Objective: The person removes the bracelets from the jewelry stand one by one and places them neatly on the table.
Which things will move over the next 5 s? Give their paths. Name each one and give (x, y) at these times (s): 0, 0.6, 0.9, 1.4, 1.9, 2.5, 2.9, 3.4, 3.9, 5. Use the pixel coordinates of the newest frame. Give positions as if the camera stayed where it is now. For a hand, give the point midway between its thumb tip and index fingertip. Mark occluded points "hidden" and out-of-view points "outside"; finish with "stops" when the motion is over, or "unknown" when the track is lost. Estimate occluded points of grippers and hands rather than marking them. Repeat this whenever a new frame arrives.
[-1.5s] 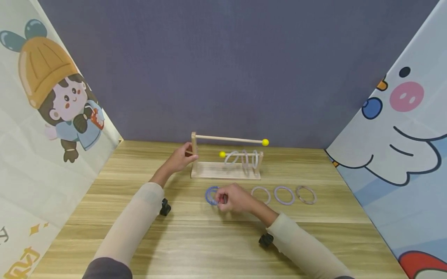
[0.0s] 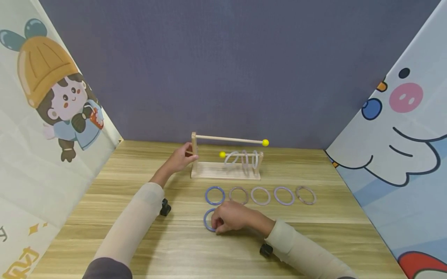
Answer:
white bracelet: (232, 159) (232, 159) (232, 159) (232, 159) (232, 158) (231, 158) (229, 158) (227, 158) (228, 157) (217, 160)
right hand: (217, 235) (217, 229) (217, 208) (226, 172) (228, 164) (227, 161) (226, 162) (226, 162) (227, 160) (219, 164)

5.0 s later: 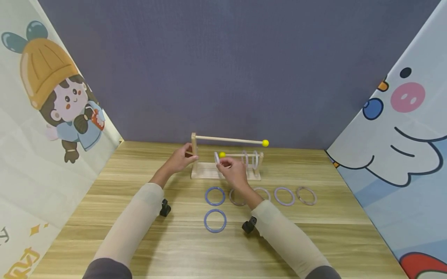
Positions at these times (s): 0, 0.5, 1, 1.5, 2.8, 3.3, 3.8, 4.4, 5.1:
white bracelet: (218, 160) (220, 169) (220, 184) (224, 192) (238, 217) (242, 220) stops
right hand: (219, 165) (221, 175) (223, 190) (228, 200) (244, 227) (246, 235) (245, 235) (242, 203) (247, 169)

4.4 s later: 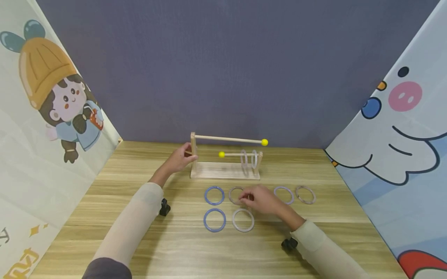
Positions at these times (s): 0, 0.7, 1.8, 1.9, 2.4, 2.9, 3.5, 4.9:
pale pink bracelet: (244, 162) (244, 162) (244, 162) (243, 161) (244, 161) (245, 161) (245, 158) (233, 157)
right hand: (242, 202) (246, 168) (248, 159) (248, 160) (247, 160) (246, 160) (245, 159) (233, 158)

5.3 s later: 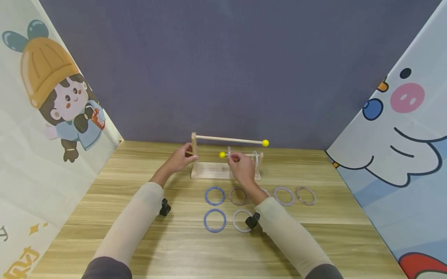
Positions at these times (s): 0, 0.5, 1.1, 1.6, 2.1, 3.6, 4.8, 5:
pale pink bracelet: (230, 157) (223, 157) (219, 159) (224, 168) (233, 173) (251, 198) (267, 216) (268, 218)
right hand: (230, 157) (223, 159) (220, 163) (227, 170) (235, 177) (256, 205) (272, 230) (272, 231)

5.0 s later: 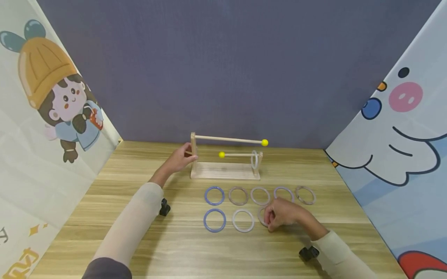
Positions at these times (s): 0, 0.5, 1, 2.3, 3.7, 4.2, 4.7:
pale grey-white bracelet: (254, 160) (254, 160) (254, 160) (254, 160) (250, 157) (245, 158) (239, 157)
right hand: (272, 230) (270, 225) (263, 192) (258, 165) (252, 162) (247, 162) (241, 161)

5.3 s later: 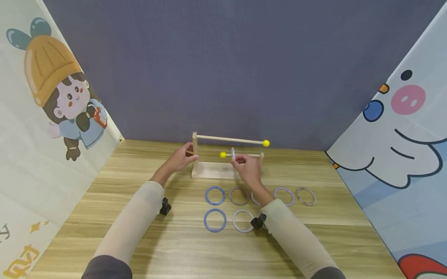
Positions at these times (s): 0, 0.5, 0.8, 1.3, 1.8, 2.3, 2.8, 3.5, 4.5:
pale grey-white bracelet: (233, 157) (228, 156) (226, 156) (222, 157) (220, 160) (225, 167) (230, 172) (242, 179) (260, 189)
right hand: (235, 161) (229, 161) (227, 161) (222, 162) (223, 165) (228, 172) (232, 178) (243, 182) (261, 195)

